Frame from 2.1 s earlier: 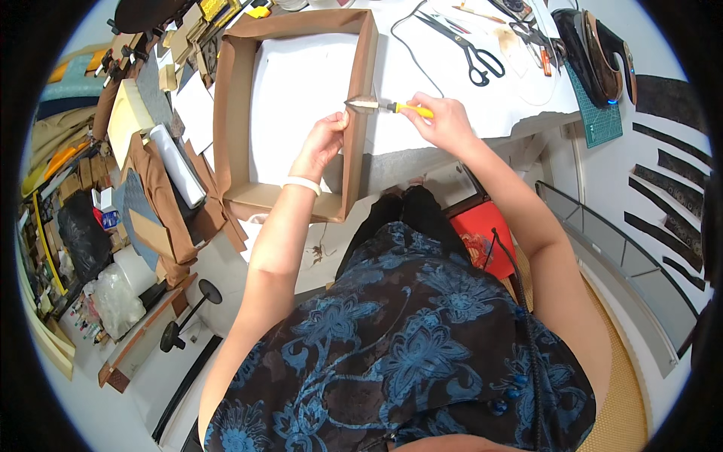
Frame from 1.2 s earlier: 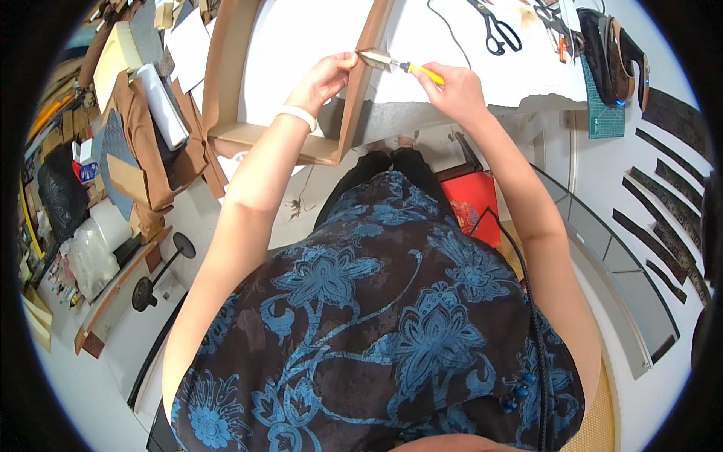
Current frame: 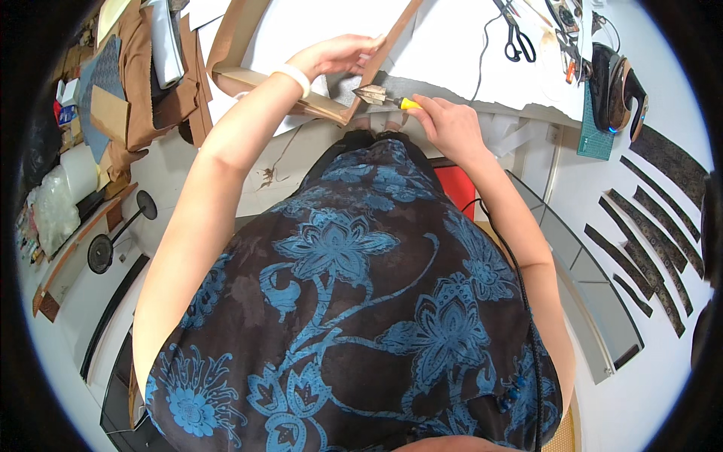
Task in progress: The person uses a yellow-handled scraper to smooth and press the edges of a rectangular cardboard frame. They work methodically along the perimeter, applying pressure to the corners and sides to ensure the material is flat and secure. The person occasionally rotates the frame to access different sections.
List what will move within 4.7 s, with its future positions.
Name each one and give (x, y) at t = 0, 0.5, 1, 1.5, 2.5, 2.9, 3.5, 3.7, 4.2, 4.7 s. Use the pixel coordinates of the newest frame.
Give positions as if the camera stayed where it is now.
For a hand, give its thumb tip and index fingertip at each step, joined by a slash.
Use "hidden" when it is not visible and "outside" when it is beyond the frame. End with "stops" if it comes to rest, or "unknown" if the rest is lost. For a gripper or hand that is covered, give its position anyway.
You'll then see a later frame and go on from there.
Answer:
brown rectangular cardboard frame: (312, 34) (319, 32) (319, 28) (320, 27) (328, 27) (331, 26) (332, 21) stops
yellow-handled scraper tool: (401, 103) (399, 106) (400, 96) (409, 84) (407, 88) (440, 33) (427, 41) (429, 38) (445, 22) (439, 29)
left hand: (385, 44)/(383, 52) (371, 71)/(372, 75) (372, 71)/(372, 74) (371, 70)/(375, 72) (373, 73)/(376, 74) (385, 50)/(388, 55) (371, 49)/(373, 53) (374, 49)/(376, 53) (385, 35)/(389, 40) (386, 40)/(389, 40)
right hand: (414, 112)/(418, 102) (410, 114)/(419, 112) (409, 103)/(421, 103) (419, 97)/(429, 99) (420, 94)/(424, 90) (449, 39)/(462, 42) (438, 38)/(447, 37) (439, 42)/(448, 41) (456, 27)/(466, 25) (448, 26)/(461, 26)

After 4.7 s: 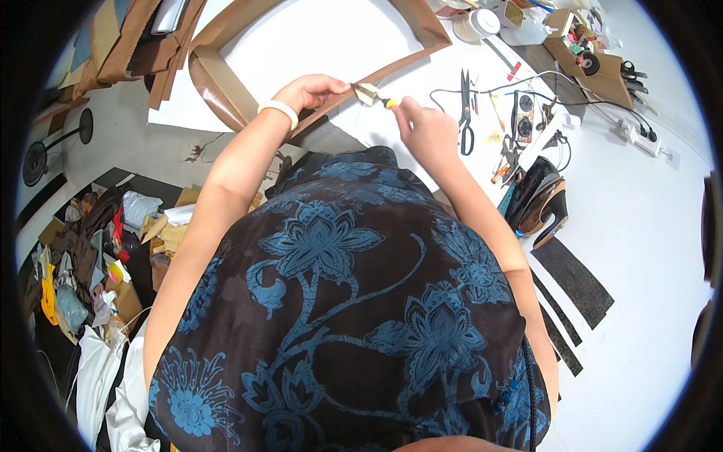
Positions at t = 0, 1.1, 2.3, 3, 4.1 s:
yellow-handled scraper tool: (387, 103) (415, 86) (442, 69) (465, 56) (447, 59)
right hand: (396, 104)/(407, 108) (421, 95)/(431, 102) (447, 77)/(454, 83) (473, 58)/(479, 64) (457, 61)/(464, 64)

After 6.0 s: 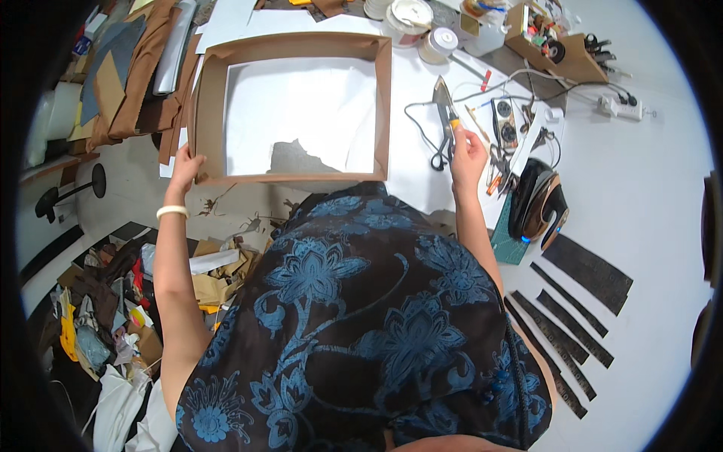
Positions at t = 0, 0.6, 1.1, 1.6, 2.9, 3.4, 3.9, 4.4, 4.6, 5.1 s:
brown rectangular cardboard frame: (294, 108) (309, 109) (309, 106) (303, 110) stops
yellow-handled scraper tool: (453, 120) (448, 159) (426, 185) (417, 188) (406, 178) (412, 170) (411, 165) (413, 180) (413, 174) (439, 158)
left hand: (202, 158)/(205, 146) (338, 153)/(331, 130) (377, 165)/(381, 161) (376, 166)/(371, 165) (380, 142)/(385, 144) (382, 142)/(383, 146) (384, 139)/(382, 145) (380, 141)/(384, 145) (380, 140)/(382, 144) (364, 137)/(359, 131)
right hand: (458, 128)/(453, 132) (454, 164)/(446, 169) (434, 189)/(437, 192) (423, 194)/(431, 194) (411, 185)/(412, 192) (416, 176)/(426, 179) (417, 171)/(426, 173) (419, 185)/(427, 185) (419, 179)/(427, 181) (444, 165)/(444, 171)

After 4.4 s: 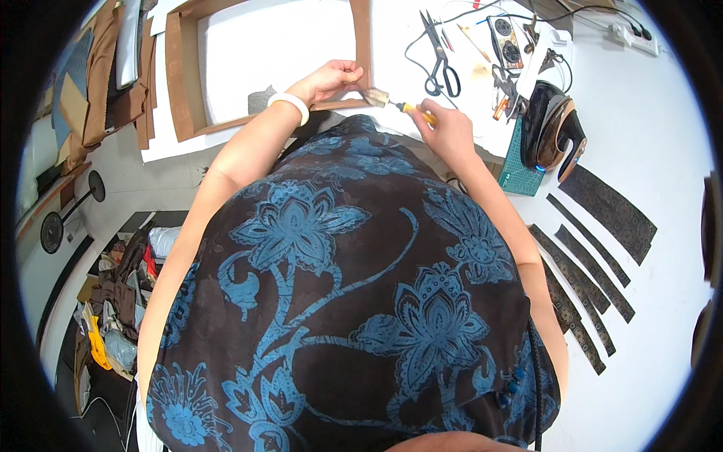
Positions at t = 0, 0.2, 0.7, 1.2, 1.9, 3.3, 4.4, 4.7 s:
brown rectangular cardboard frame: (271, 56) (270, 55) (272, 55) (267, 44) (255, 57) (262, 50) (256, 45) (256, 46)
yellow-handled scraper tool: (404, 107) (404, 101) (432, 81) (437, 69) (441, 74) (437, 69) (403, 17) (402, 17)
left hand: (364, 70)/(369, 74) (363, 70)/(367, 73) (344, 69)/(338, 64) (263, 112)/(264, 112) (204, 112)/(203, 111) (372, 32)/(371, 34) stops
right hand: (412, 112)/(422, 111) (411, 105)/(421, 107) (439, 87)/(441, 95) (446, 76)/(438, 85) (450, 81)/(442, 91) (446, 74)/(441, 84) (381, 34)/(392, 32) (380, 34)/(392, 33)

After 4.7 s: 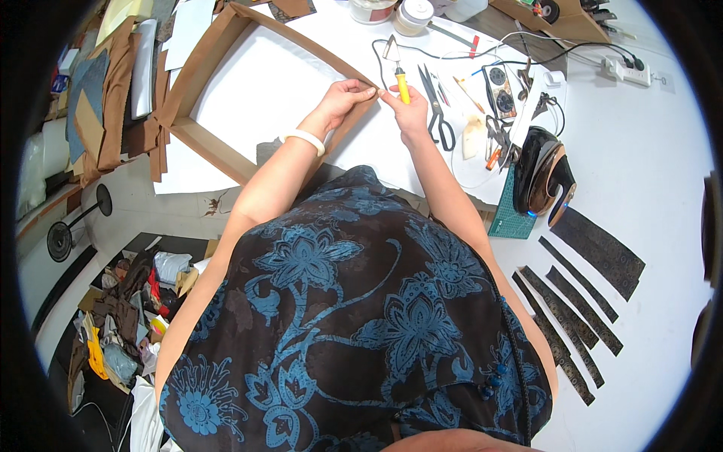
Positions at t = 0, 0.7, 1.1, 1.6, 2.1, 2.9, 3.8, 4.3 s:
yellow-handled scraper tool: (400, 76) (402, 76) (433, 115) (423, 114) (416, 110) (432, 108) (407, 112) (403, 122)
left hand: (373, 91)/(375, 91) (376, 92)/(376, 92) (376, 93)/(374, 92) (375, 93)/(374, 92) (377, 92)/(378, 91) (374, 88)/(377, 94) (369, 94)/(373, 95) (363, 101)/(364, 110)
right hand: (379, 93)/(391, 91) (384, 91)/(393, 92) (439, 119)/(438, 124) (431, 121)/(434, 118) (420, 119)/(425, 113) (436, 114)/(442, 119) (411, 120)/(420, 125) (407, 129)/(418, 134)

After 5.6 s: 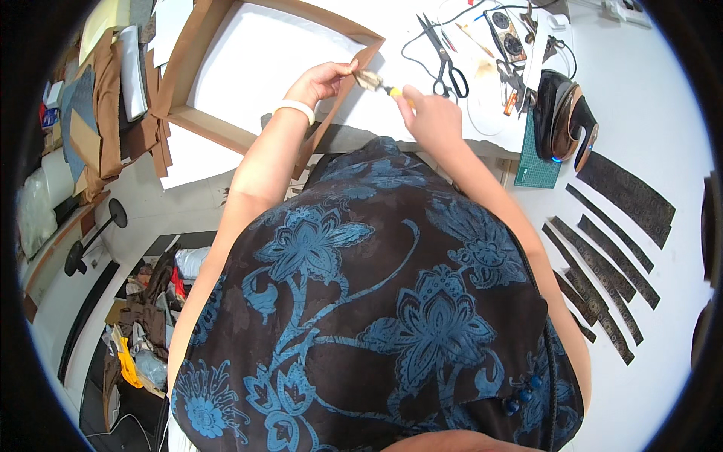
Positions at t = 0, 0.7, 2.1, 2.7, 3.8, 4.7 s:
yellow-handled scraper tool: (392, 92) (408, 64) (378, 112) (382, 109) (383, 117) (360, 148)
left hand: (352, 66)/(357, 66) (362, 62)/(365, 69) (344, 86)/(347, 87) (353, 86)/(357, 85) (341, 101)/(342, 105) (329, 118)/(330, 120)
right hand: (397, 99)/(405, 99) (409, 72)/(419, 68) (382, 121)/(389, 119) (384, 118)/(393, 116) (384, 129)/(392, 127) (358, 164)/(368, 162)

